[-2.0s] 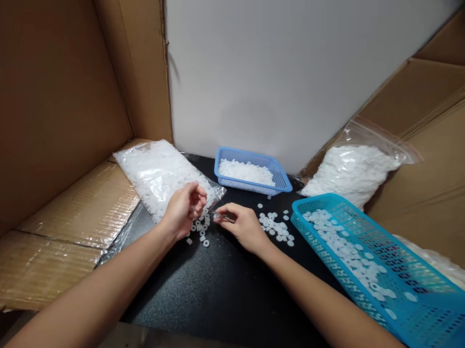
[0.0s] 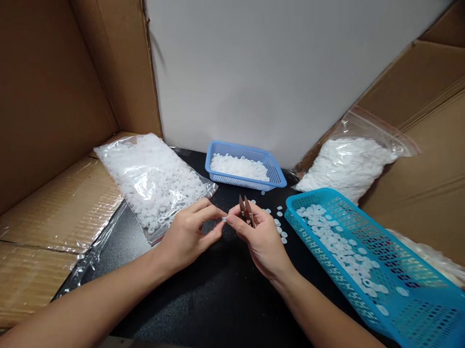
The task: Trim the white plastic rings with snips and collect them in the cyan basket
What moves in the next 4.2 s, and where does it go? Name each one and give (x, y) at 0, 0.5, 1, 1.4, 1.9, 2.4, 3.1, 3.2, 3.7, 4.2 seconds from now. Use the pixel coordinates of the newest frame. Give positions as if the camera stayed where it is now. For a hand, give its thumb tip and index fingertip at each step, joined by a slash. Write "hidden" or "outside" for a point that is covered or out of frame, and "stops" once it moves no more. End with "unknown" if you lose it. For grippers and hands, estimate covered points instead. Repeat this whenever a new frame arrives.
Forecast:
metal thread snips: (247, 212) (248, 209) (244, 211) (242, 209) (240, 207) (243, 206) (234, 219) (233, 219) (241, 203) (195, 224)
white plastic ring: (225, 219) (225, 219) (226, 223) (226, 225) (226, 227) (227, 225) (224, 217) (223, 217) (207, 200) hidden
left hand: (223, 221)/(228, 223) (229, 221)/(227, 220) (227, 224)/(229, 224) (226, 225)/(228, 225) (226, 226)/(225, 228) (231, 227)/(226, 226) (233, 222)/(231, 217) (233, 223)/(230, 217) (216, 198)/(217, 194) (184, 165)/(187, 177)
right hand: (225, 213)/(230, 218) (227, 213)/(232, 216) (229, 214)/(227, 213) (229, 219)/(226, 209) (231, 212)/(223, 210) (240, 203)/(224, 210) (242, 225)/(227, 205) (242, 224)/(227, 205) (243, 207)/(233, 198) (187, 229)/(193, 220)

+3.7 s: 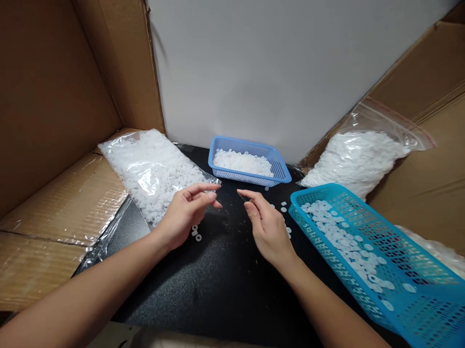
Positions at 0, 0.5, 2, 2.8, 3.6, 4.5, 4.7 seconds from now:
metal thread snips: (245, 198) (199, 218) (264, 212) (251, 205) (250, 203) (252, 217) (252, 217)
left hand: (221, 193)/(221, 188) (188, 160)/(191, 172) (238, 208)/(234, 198) (239, 211)/(240, 210) (239, 215)/(241, 213) stops
right hand: (248, 202)/(237, 193) (191, 224)/(197, 215) (238, 206)/(247, 199) (242, 203)/(234, 216) (242, 204)/(234, 218) (256, 223)/(243, 204) (256, 224)/(244, 205)

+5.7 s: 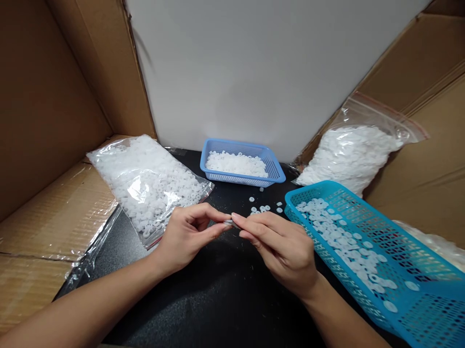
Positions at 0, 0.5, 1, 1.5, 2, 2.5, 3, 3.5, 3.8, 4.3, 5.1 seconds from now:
metal thread snips: (237, 225) (239, 225) (212, 222) (244, 221) (243, 225) (247, 227) (246, 228) (250, 217) (234, 212) (230, 215) (230, 218)
white plastic ring: hidden hidden (199, 221) (223, 216) (225, 219) (228, 224) (228, 226) (222, 218) (216, 206) (219, 214) (222, 218)
left hand: (229, 225)/(230, 224) (171, 189)/(170, 190) (178, 184)/(177, 186) (226, 210)/(227, 220) (230, 215)/(223, 222) (233, 219)/(226, 235) (233, 224)/(227, 239) (229, 216)/(222, 219) (224, 204)/(225, 202) (229, 215)/(227, 213) (231, 219)/(228, 218)
right hand: (244, 230)/(228, 218) (226, 220)/(228, 228) (206, 226)/(202, 223) (225, 218)/(224, 218) (223, 222)/(224, 215) (222, 227)/(225, 222) (222, 228)/(224, 224) (236, 218)/(226, 194) (240, 218)/(230, 195) (236, 220)/(225, 202) (236, 222)/(225, 204)

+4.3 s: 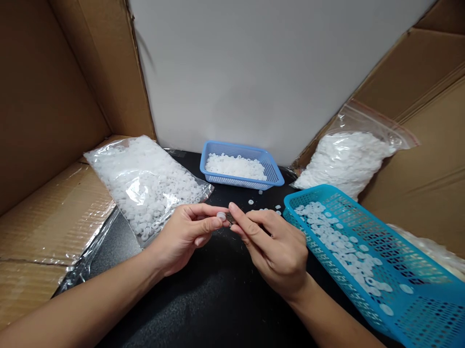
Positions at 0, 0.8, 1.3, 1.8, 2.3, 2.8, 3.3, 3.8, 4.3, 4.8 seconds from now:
metal thread snips: (232, 218) (232, 222) (233, 224) (236, 226) (267, 215) (248, 227) (255, 219) (233, 218) stops
white plastic ring: (221, 217) (224, 221) (225, 222) (227, 223) (227, 224) (226, 224) (223, 219) (221, 215) (222, 219) (223, 221)
left hand: (231, 218)/(228, 216) (233, 222)/(230, 221) (234, 224)/(230, 224) (232, 226)/(233, 226) (232, 229)/(236, 221) (232, 226)/(227, 224) (228, 224)/(231, 216) (231, 217)/(227, 213) (234, 221)/(228, 218) (233, 224)/(228, 221)
right hand: (237, 223)/(228, 205) (238, 225)/(227, 207) (240, 225)/(228, 209) (244, 223)/(225, 207) (246, 204)/(251, 219) (223, 225)/(231, 228) (238, 217)/(233, 210) (237, 223)/(227, 205) stops

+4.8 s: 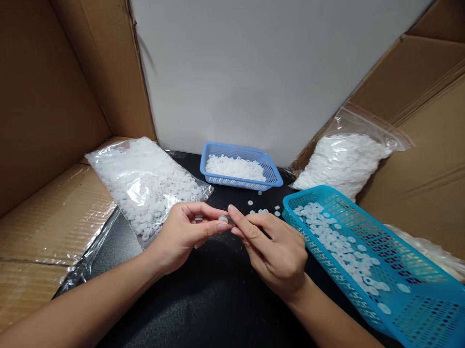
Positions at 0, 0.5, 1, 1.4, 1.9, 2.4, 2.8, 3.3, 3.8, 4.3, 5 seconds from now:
metal thread snips: (232, 220) (232, 220) (231, 221) (232, 224) (231, 226) (260, 209) (257, 219) (244, 217) (243, 216) (217, 220) (249, 220)
left hand: (233, 223)/(228, 221) (234, 222)/(229, 222) (233, 223)/(229, 223) (232, 225)/(227, 225) (233, 228)/(226, 225) (233, 228)/(232, 220) (232, 228)/(231, 222) (230, 227)/(234, 222) (227, 227)/(234, 223) (183, 186)/(183, 195) (228, 213)/(234, 217)
right hand: (238, 225)/(229, 202) (238, 225)/(227, 208) (237, 225)/(225, 206) (238, 224)/(225, 204) (242, 227)/(227, 213) (249, 201)/(241, 198) (241, 209)/(235, 213) (227, 222)/(228, 229) (229, 218)/(227, 234) (206, 223)/(205, 221) (223, 220)/(224, 220)

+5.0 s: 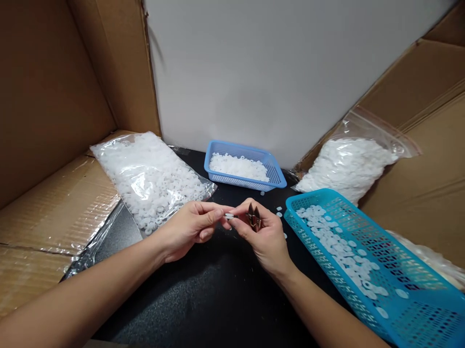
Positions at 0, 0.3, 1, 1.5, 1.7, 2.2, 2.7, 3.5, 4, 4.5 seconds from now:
metal thread snips: (254, 217) (254, 222) (256, 224) (254, 227) (250, 229) (242, 212) (238, 214) (237, 217) stops
left hand: (234, 209)/(238, 214) (238, 216)/(229, 226) (239, 221)/(240, 222) (234, 218)/(237, 213) (238, 226)/(240, 222) (236, 209)/(232, 208) (237, 213)/(232, 210) (238, 215)/(232, 215) (236, 217)/(232, 217) (235, 216)/(230, 221)
right hand: (227, 217)/(228, 217) (227, 222)/(228, 216) (230, 223)/(229, 222) (233, 218)/(232, 220) (234, 219)/(225, 217) (243, 220)/(243, 192) (242, 221)/(241, 196) (243, 221)/(233, 201) (243, 221)/(235, 198) (244, 221)/(235, 198)

